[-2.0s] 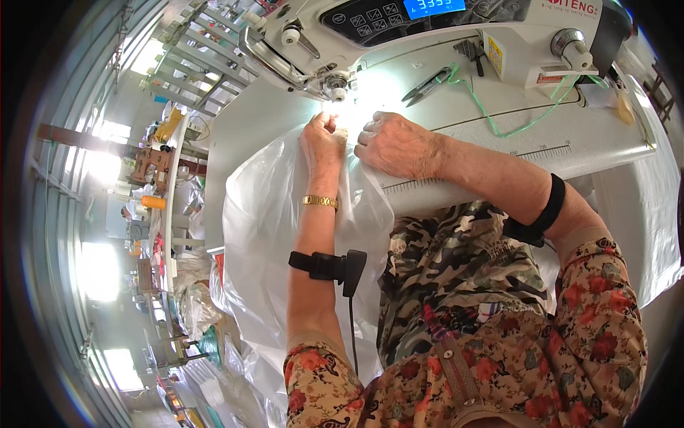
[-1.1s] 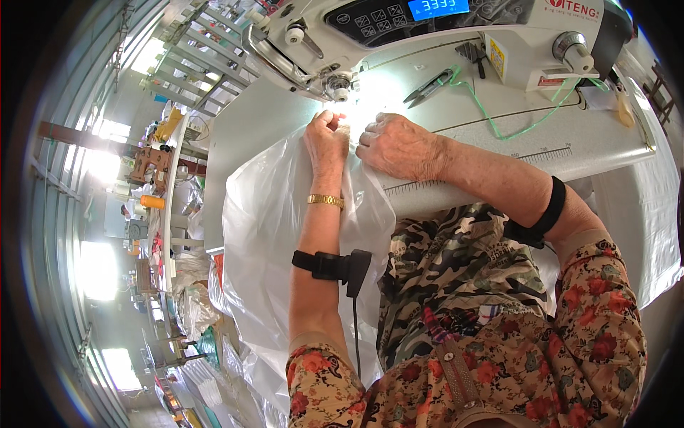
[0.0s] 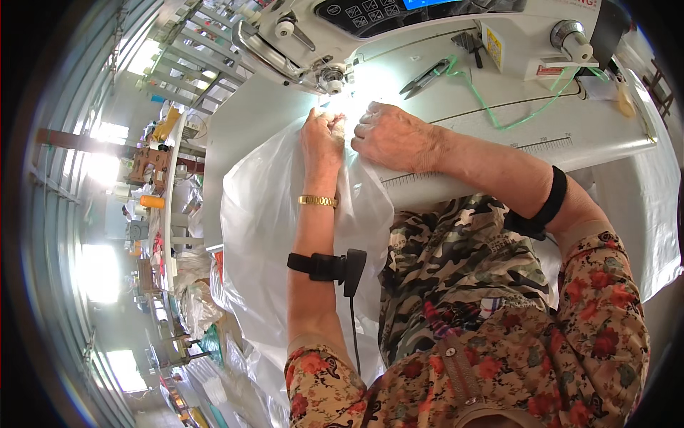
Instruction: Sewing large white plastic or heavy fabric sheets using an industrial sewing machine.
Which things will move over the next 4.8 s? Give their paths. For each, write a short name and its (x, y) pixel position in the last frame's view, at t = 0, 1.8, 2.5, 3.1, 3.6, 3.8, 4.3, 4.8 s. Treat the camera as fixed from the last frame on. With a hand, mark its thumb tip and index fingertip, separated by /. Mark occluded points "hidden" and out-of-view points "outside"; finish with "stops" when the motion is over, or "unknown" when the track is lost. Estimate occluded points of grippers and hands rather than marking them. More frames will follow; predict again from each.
large translucent white plastic sheet: (280, 227) (282, 226) (279, 236) (292, 234) (295, 234) (288, 253) (301, 282) (309, 282)
black thread snips: (425, 78) (425, 78) (425, 78) (435, 81) (416, 82) (410, 79) (415, 74) (415, 74)
left hand: (339, 119)/(337, 119) (323, 96)/(326, 96) (331, 84)/(325, 84) (329, 88)/(335, 72) (325, 92)/(326, 83) (308, 124)/(311, 107) (360, 255)/(346, 249) (342, 263)/(342, 267)
right hand: (371, 149)/(372, 144) (373, 145)/(373, 139) (371, 141)/(367, 132) (447, 89)/(434, 75) (420, 86)/(412, 75) (418, 87)/(411, 76) (389, 256)/(392, 250) (406, 292)/(394, 290)

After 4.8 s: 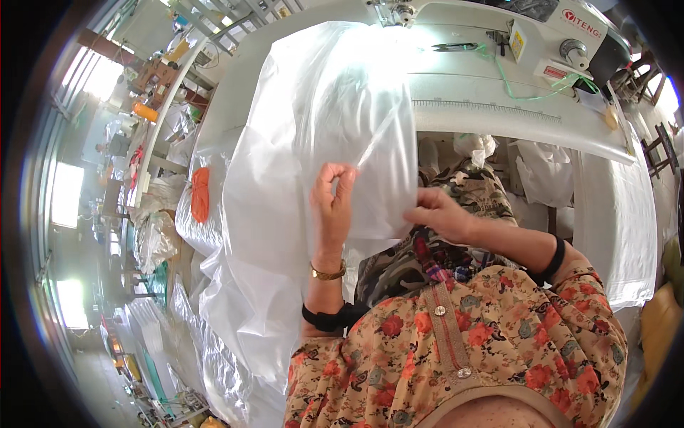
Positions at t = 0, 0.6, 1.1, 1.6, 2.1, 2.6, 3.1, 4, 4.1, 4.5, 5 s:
large translucent white plastic sheet: (312, 184) (326, 187) (327, 185) (323, 180) (307, 161) (313, 191) (312, 205) (339, 179) (339, 176) (326, 163) (304, 166)
left hand: (353, 170)/(350, 177) (400, 201)/(398, 202) (399, 199)/(400, 197) (393, 210)/(391, 214) (355, 206)/(359, 200) (377, 229)/(377, 226) (371, 235)/(370, 203) (416, 218)/(418, 207) (412, 215)/(414, 207) (401, 170)/(397, 172) (396, 98)/(389, 100)
right hand: (403, 217)/(390, 216) (409, 226)/(401, 224) (407, 237)/(415, 236) (394, 250)/(396, 242) (323, 212)/(313, 204) (410, 91)/(395, 86) (395, 80)/(391, 76) (404, 79)/(409, 67) (404, 80)/(409, 67) (396, 88)/(406, 63) (399, 95)/(402, 66)

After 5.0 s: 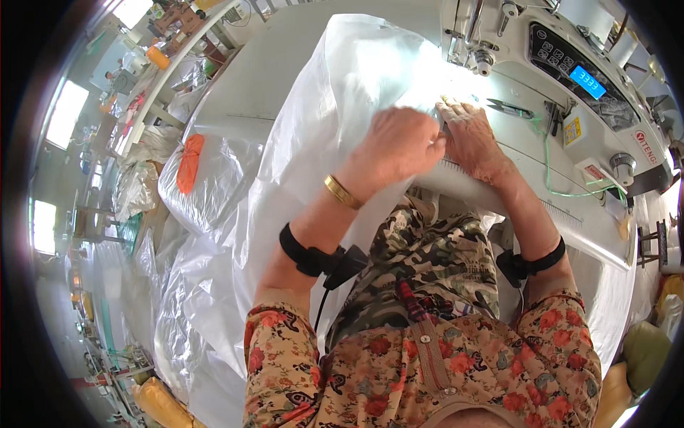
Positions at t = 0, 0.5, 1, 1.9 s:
large translucent white plastic sheet: (310, 182) (335, 172) (343, 181) (345, 185)
black thread snips: (511, 109) (511, 109) (506, 111) (500, 131)
left hand: (430, 142)/(421, 140) (332, 40)/(333, 41) (312, 116)/(306, 123) (378, 109)/(403, 68)
right hand: (431, 134)/(443, 103) (430, 125)/(438, 111) (493, 112)/(491, 104) (498, 131)/(495, 124)

